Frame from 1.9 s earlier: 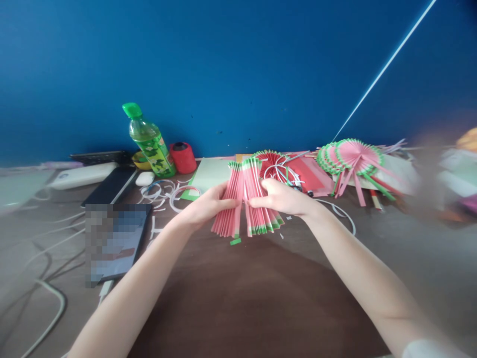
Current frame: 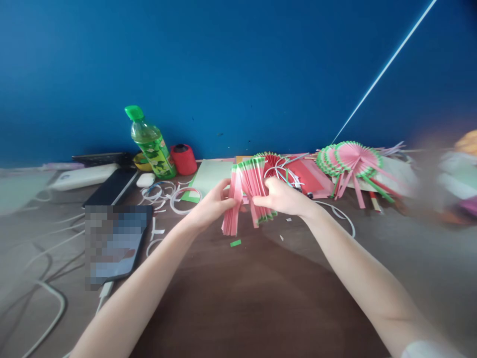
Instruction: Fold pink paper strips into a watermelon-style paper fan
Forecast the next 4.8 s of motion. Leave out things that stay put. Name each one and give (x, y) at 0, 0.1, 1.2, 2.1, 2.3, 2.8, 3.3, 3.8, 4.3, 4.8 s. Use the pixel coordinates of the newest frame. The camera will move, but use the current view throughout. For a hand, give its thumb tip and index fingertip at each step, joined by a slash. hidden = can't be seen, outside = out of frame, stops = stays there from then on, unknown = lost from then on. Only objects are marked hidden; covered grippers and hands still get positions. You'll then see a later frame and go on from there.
pleated pink paper with green edges: (233, 201) (230, 201) (225, 203) (235, 200) (235, 197) (224, 189) (217, 184) (222, 184) (225, 180) (228, 184)
pleated pink paper with green edges: (256, 189) (255, 188) (263, 178) (271, 174) (271, 174) (269, 177) (266, 182) (258, 182) (262, 187) (263, 187)
left hand: (241, 202)/(243, 184) (238, 203)/(242, 184) (232, 193)/(240, 194) (240, 189)/(262, 199) (236, 183)/(259, 196) (227, 177)/(235, 189) (225, 173)/(222, 185) (221, 177)/(229, 181) (230, 179)/(232, 184) (238, 182)/(237, 189)
right hand: (254, 201)/(263, 198) (252, 201)/(260, 199) (249, 185)/(250, 188) (253, 175)/(259, 179) (254, 174)/(261, 177) (253, 175)/(259, 171) (259, 178)/(256, 173) (254, 178)/(250, 177) (255, 178)/(254, 174) (253, 170)/(248, 171)

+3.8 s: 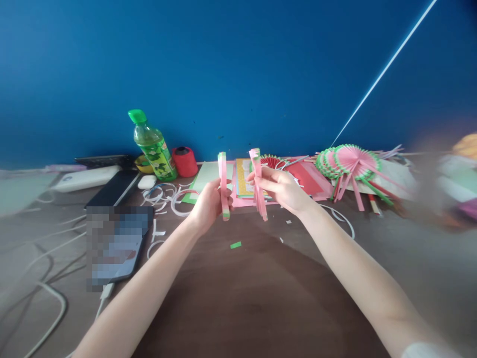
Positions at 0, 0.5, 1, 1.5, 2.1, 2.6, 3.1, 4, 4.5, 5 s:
pleated pink paper with green edges: (224, 186) (226, 182) (229, 186) (234, 188) (223, 185) (234, 189) (239, 179) (226, 216) (218, 199) (223, 197)
pleated pink paper with green edges: (259, 184) (263, 189) (264, 189) (265, 187) (261, 195) (254, 190) (254, 219) (253, 199) (267, 190) (258, 201)
left hand: (222, 179)/(230, 183) (231, 181)/(233, 186) (239, 184)/(237, 191) (244, 188)/(241, 193) (229, 189)/(225, 177) (246, 199)/(250, 195) (257, 210)/(257, 200) (231, 200)/(227, 206) (228, 187)/(226, 188) (235, 176)/(236, 188)
right hand: (255, 181)/(251, 180) (256, 180)/(254, 177) (254, 173)/(249, 174) (259, 167)/(257, 179) (253, 179)/(253, 188) (243, 191)/(240, 177) (236, 197)/(239, 196) (259, 171)/(256, 163) (263, 171)/(263, 158) (249, 179)/(247, 173)

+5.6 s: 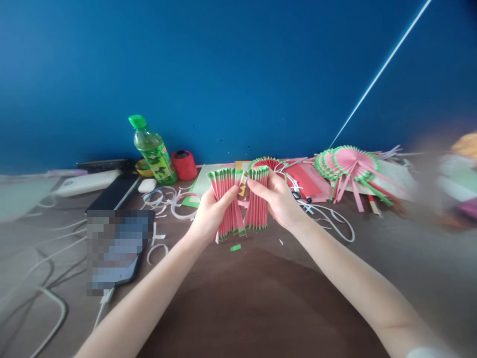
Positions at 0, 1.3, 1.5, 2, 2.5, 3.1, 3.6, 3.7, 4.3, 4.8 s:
pleated pink paper with green edges: (227, 203) (229, 201) (229, 201) (230, 203) (230, 204) (230, 206) (231, 208) (231, 208) (233, 208) (235, 212)
pleated pink paper with green edges: (257, 199) (258, 197) (258, 197) (257, 201) (257, 203) (256, 206) (256, 206) (255, 206) (253, 205) (250, 209)
left hand: (240, 185)/(242, 186) (240, 187)/(243, 186) (241, 188)/(244, 185) (244, 189)/(244, 192) (245, 190)/(244, 189) (245, 193)/(242, 190) (244, 195)/(240, 190) (244, 195)/(240, 189) (246, 195)/(242, 189) (255, 202)/(254, 199)
right hand: (249, 181)/(247, 176) (247, 185)/(249, 178) (246, 185)/(248, 178) (245, 185)/(246, 179) (245, 187)/(245, 181) (243, 188)/(243, 183) (243, 189)/(243, 181) (242, 190)/(243, 181) (243, 188)/(244, 185) (239, 192)/(241, 190)

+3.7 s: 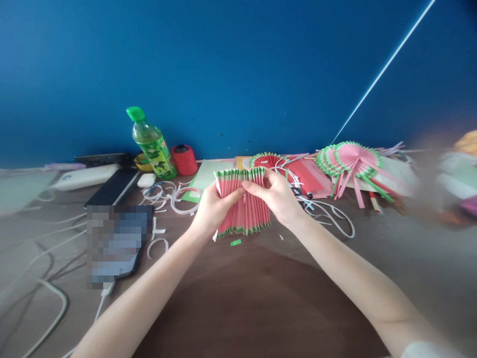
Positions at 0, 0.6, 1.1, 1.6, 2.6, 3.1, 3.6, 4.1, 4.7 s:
pleated pink paper with green edges: (231, 203) (233, 203) (235, 206) (234, 206) (213, 201) (213, 206) (213, 205) (216, 193) (214, 194)
pleated pink paper with green edges: (256, 201) (254, 200) (251, 203) (246, 205) (220, 198) (218, 204) (217, 204) (221, 194) (218, 195)
left hand: (245, 189)/(241, 184) (247, 190)/(243, 183) (256, 197)/(255, 194) (257, 197)/(255, 197) (225, 175)/(225, 174) (217, 185)/(217, 190) (220, 170)/(210, 193) (222, 179)/(217, 184) (209, 169)/(211, 172)
right hand: (243, 184)/(243, 176) (244, 183)/(244, 179) (240, 186)/(242, 184) (241, 187)/(237, 191) (227, 201)/(218, 208) (219, 209)/(207, 221) (223, 206)/(223, 225) (228, 197)/(234, 210) (227, 202)/(228, 212)

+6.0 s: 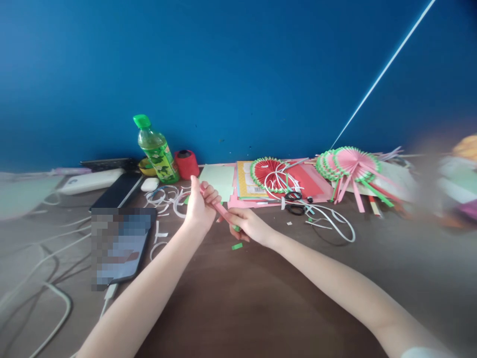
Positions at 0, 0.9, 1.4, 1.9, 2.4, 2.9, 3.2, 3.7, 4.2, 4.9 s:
pleated pink paper with green edges: (220, 210) (213, 201) (207, 204) (226, 220) (222, 223) stops
pleated pink paper with green edges: (223, 211) (220, 197) (217, 201) (243, 221) stops
left hand: (192, 169)/(203, 189) (210, 180)/(217, 176) (209, 179)/(213, 178) (237, 206)/(224, 187) (173, 171)/(177, 169) (172, 166)/(174, 166) (176, 164)/(171, 159) (177, 158)/(179, 158) (185, 173)/(184, 172) (188, 187)/(194, 180)
right hand: (224, 214)/(221, 225) (238, 251)/(233, 250) (254, 202)/(250, 204) (270, 182)/(262, 183) (263, 183)/(257, 183) (260, 185)/(254, 186) (257, 187)/(252, 190) (256, 188)/(250, 191) (242, 188)/(237, 191) (182, 171)/(185, 174)

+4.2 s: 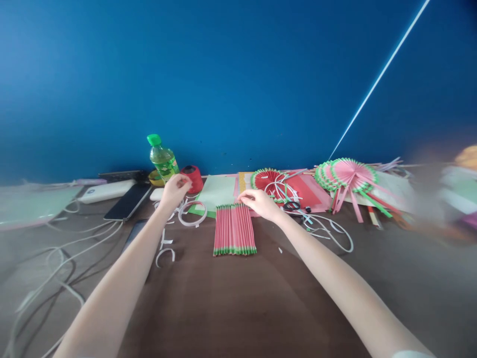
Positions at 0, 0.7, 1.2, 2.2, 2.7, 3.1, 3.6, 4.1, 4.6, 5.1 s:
thin red thread: hidden (192, 187) (193, 180) (190, 181) (196, 186) (198, 186) (186, 192) (180, 182) (191, 171) (212, 185)
left hand: (190, 185)/(190, 184) (193, 197)/(198, 191) (176, 196)/(180, 188) (183, 199)/(188, 199) (182, 200)/(183, 200) (180, 198)/(181, 198) (185, 197)/(184, 198) (181, 198)/(182, 197) (184, 196)/(188, 200) (195, 192)/(204, 193)
right hand: (242, 199)/(237, 202) (188, 183)/(190, 186) (205, 175)/(202, 177) (196, 168)/(188, 162) (211, 173)/(204, 170) (216, 177)/(210, 176) (188, 188)/(190, 193) (176, 165)/(176, 169) (198, 150)/(193, 146) (223, 176)/(216, 172)

